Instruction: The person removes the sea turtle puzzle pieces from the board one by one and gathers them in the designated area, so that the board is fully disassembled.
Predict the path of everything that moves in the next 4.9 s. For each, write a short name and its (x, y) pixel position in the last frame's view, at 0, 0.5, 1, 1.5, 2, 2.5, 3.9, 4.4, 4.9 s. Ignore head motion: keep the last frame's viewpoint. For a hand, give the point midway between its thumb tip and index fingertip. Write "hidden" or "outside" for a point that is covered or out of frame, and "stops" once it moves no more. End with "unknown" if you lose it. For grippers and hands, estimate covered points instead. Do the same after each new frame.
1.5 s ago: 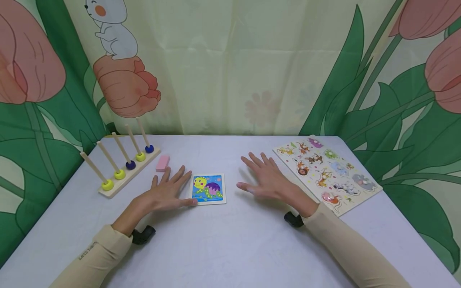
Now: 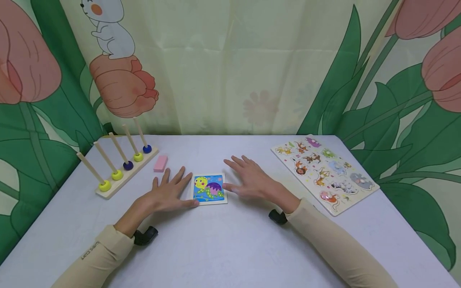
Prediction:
right hand: (226, 173) (214, 176) (206, 179) (199, 182) stops

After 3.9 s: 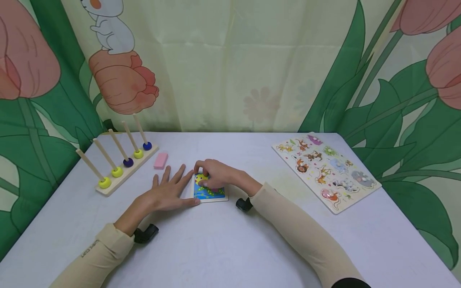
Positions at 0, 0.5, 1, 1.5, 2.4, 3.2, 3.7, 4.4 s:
yellow turtle face puzzle piece: (201, 178) (201, 178) (201, 177) (201, 177) (204, 176) (227, 176) (234, 176) (235, 176)
right hand: (199, 180) (199, 179) (199, 178) (200, 179) (205, 177) (229, 176) (235, 177) (236, 177)

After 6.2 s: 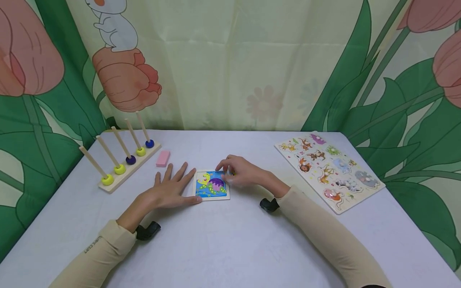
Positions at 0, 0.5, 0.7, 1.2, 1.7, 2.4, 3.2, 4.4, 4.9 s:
blue and yellow puzzle piece: (211, 176) (211, 176) (211, 176) (211, 176) (211, 175) (210, 174) (211, 173) (228, 171) (244, 171)
right hand: (221, 175) (211, 179) (209, 179) (209, 180) (209, 180) (209, 178) (210, 176) (229, 174) (242, 174)

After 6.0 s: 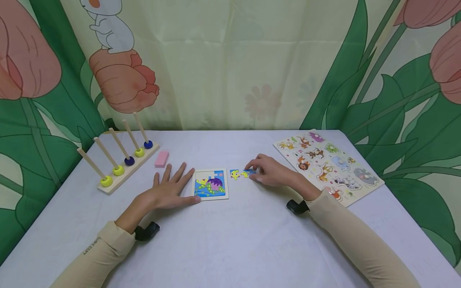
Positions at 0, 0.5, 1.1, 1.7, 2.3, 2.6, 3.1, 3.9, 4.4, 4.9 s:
right hand: (250, 174) (251, 174) (251, 174) (241, 175) (224, 176) (220, 176) stops

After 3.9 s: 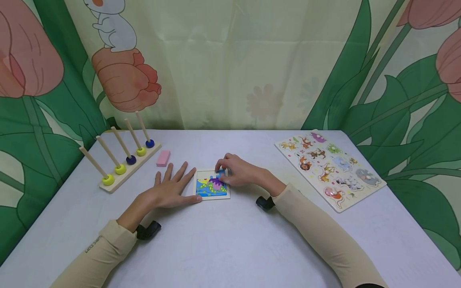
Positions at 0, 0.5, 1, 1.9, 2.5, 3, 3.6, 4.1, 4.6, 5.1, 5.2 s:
blue corner puzzle piece: (220, 174) (221, 174) (221, 174) (221, 173) (221, 174) (221, 174) (225, 173) (234, 173) (249, 172) (260, 173) (261, 173)
right hand: (219, 177) (220, 179) (221, 179) (221, 175) (221, 176) (222, 175) (225, 174) (236, 175) (251, 173) (263, 174) (264, 173)

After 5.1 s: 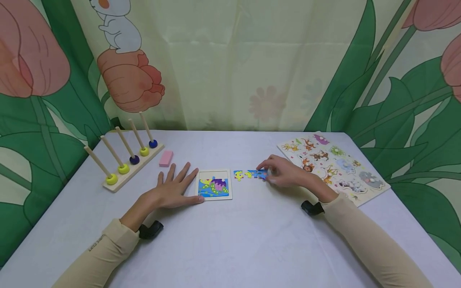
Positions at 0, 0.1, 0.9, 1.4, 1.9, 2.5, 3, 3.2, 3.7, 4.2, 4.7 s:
yellow turtle face puzzle piece: (238, 174) (238, 174) (238, 174) (238, 174) (238, 174) (239, 174) (224, 176) (219, 176) (209, 178) (206, 180) (206, 180)
right hand: (265, 175) (266, 175) (268, 174) (268, 173) (259, 173) (240, 177) (224, 179) (219, 180) (211, 182) stops

